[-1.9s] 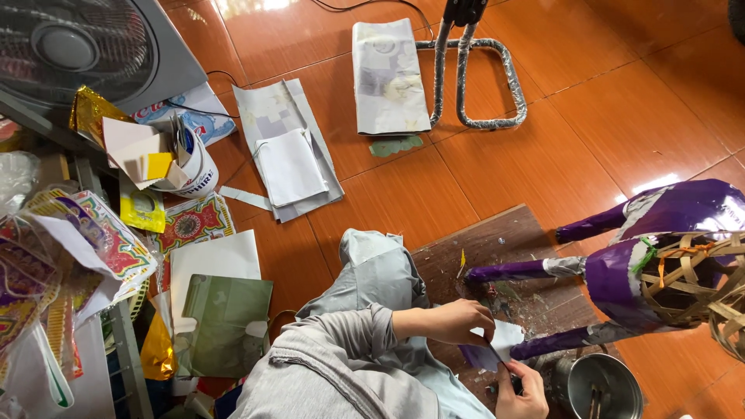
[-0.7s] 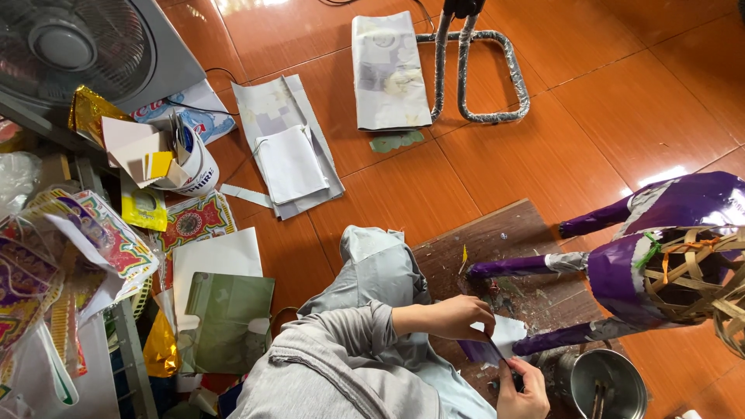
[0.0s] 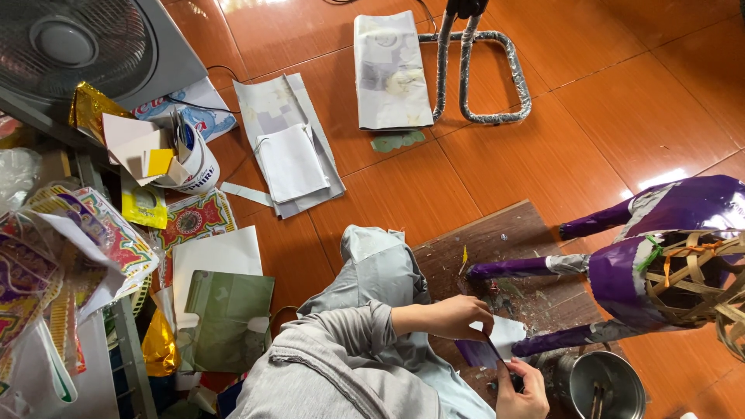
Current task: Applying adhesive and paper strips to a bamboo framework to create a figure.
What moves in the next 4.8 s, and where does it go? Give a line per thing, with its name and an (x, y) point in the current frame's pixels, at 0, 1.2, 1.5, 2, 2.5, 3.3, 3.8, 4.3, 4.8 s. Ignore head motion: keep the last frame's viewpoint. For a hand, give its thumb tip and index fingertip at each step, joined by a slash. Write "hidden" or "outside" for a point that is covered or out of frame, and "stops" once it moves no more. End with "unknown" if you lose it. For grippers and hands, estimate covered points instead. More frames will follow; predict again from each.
left hand: (484, 342)/(484, 336) (485, 339)/(486, 335) (483, 337)/(485, 333) (487, 362)/(505, 353) (489, 367)/(495, 365) (481, 354)/(486, 350) (478, 351)/(483, 347) (483, 347)/(487, 345) (497, 321)/(503, 315)
right hand: (501, 364)/(508, 364) (502, 362)/(511, 363) (502, 362)/(510, 363) (490, 364)/(498, 362) (489, 361)/(505, 362) (489, 361)/(499, 362) (493, 360)/(501, 360) (479, 364)/(514, 338) (495, 368)/(503, 363)

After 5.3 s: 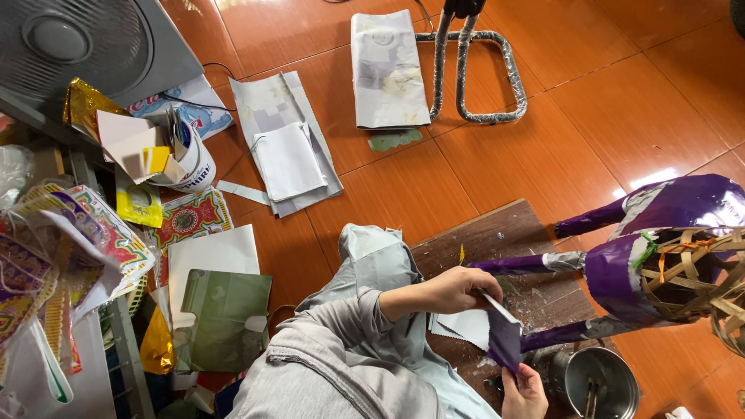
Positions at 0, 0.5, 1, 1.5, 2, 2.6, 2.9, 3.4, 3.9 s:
purple paper strip with white back: (504, 334) (520, 334) (540, 321) (589, 259) (590, 245) hidden hidden hidden hidden
left hand: (490, 308)/(499, 301) (490, 305)/(500, 298) (499, 275)/(504, 275) (561, 226)/(572, 226) (607, 223)/(621, 226) (608, 218)/(610, 219) (601, 222)/(616, 229) (610, 226)/(640, 201) (628, 232)/(659, 216)
right hand: (506, 367)/(515, 362) (540, 375)/(545, 373) (581, 379)/(587, 375) (672, 352)/(673, 346) (691, 338)/(673, 303) (670, 325)/(652, 294) (644, 319)/(631, 295) (613, 313)/(627, 294) (641, 287)/(658, 272)

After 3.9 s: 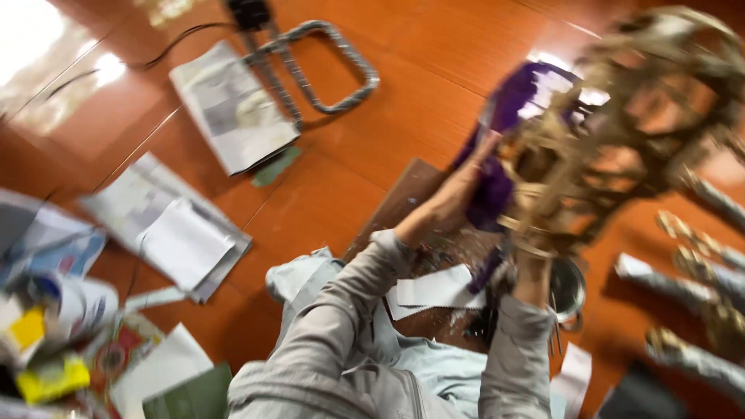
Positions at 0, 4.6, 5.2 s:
purple paper strip with white back: (439, 289) (437, 311) (430, 289)
wooden glue brush: hidden (564, 325) (515, 341)
left hand: (478, 165)/(498, 135) (417, 310)/(425, 307) (417, 307)/(418, 300)
right hand: (523, 199)/(532, 176) (563, 373)/(558, 370) (514, 381)/(514, 372)

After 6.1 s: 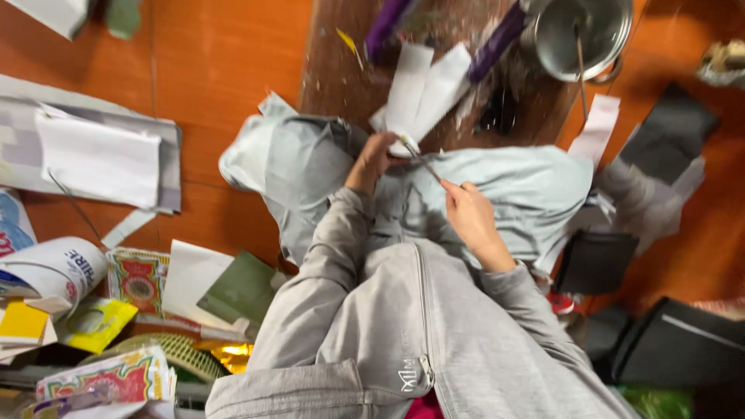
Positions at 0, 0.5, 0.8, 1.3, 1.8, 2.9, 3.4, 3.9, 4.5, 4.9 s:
purple paper strip with white back: (406, 95) (415, 91) (415, 101) (403, 100) (390, 112) (403, 141) (456, 90) outside outside outside
wooden glue brush: (426, 165) (446, 181) (457, 103) (444, 89) (532, 84) (521, 81) (521, 81) (521, 81) hidden hidden
left hand: (394, 134)/(401, 133) (401, 129)/(408, 128) (402, 136)/(408, 135) (391, 134)/(398, 134) (392, 149)/(393, 126) (396, 138)/(389, 107) (365, 118)/(358, 96) (304, 18)/(307, 1) outside outside
right hand: (449, 194)/(443, 181) (468, 214)/(461, 201) (471, 150)/(465, 124) (453, 127)/(447, 103) (509, 133)/(513, 119) (438, 131)/(437, 124) (552, 78)/(552, 76) outside outside outside

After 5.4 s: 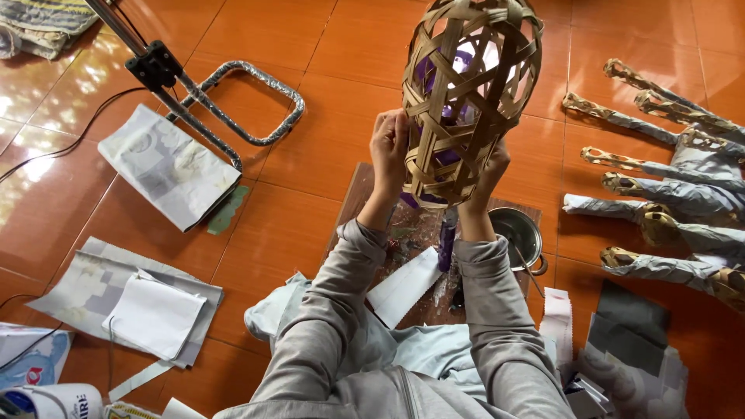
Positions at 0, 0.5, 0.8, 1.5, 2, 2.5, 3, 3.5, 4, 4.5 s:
purple paper strip with white back: (445, 155) (422, 152) (432, 146) hidden hidden hidden hidden hidden hidden hidden
wooden glue brush: hidden hidden hidden (497, 239) (513, 251) (509, 262) (508, 270) (505, 275) (515, 346) (420, 276)
left hand: (403, 115)/(412, 115) (417, 117)/(423, 123) (434, 111)/(443, 121) (368, 256)/(369, 261) (393, 315)/(374, 302) (393, 311)/(383, 304) (389, 312)/(389, 309) (382, 294)/(383, 298) (390, 297)/(388, 299) (400, 308)/(405, 303)
right hand: (465, 134)/(469, 128) (436, 122)/(429, 116) (400, 116)/(393, 108) (475, 249)/(487, 243) (516, 274)/(514, 263) (500, 295)/(504, 284) (500, 298)/(492, 295) (489, 299)/(487, 296) (506, 334)/(499, 325) (429, 289)/(426, 281)

